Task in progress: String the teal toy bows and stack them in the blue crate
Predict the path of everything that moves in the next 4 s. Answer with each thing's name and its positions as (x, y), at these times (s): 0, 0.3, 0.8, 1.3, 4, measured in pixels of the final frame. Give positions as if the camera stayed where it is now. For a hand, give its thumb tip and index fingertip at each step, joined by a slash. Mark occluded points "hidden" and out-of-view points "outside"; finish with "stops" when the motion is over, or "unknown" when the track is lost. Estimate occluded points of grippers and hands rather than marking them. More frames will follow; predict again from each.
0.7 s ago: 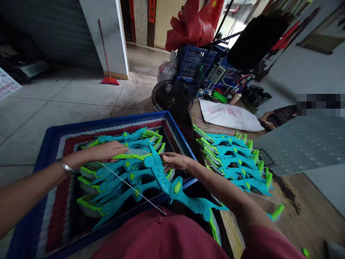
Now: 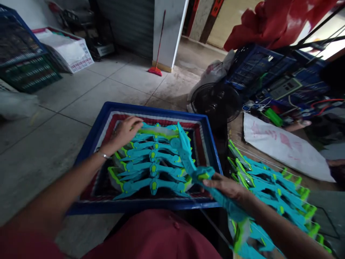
teal and green toy bow: (204, 177) (184, 139) (159, 146) (158, 148) hidden
left hand: (140, 125)/(142, 124) (150, 155)/(151, 150) (157, 159)/(159, 152) (158, 163)/(158, 154) (160, 156)/(159, 146)
right hand: (204, 182)/(203, 189) (186, 144)/(182, 130) (164, 145)/(159, 139) (162, 147)/(158, 142) (177, 139)/(178, 137)

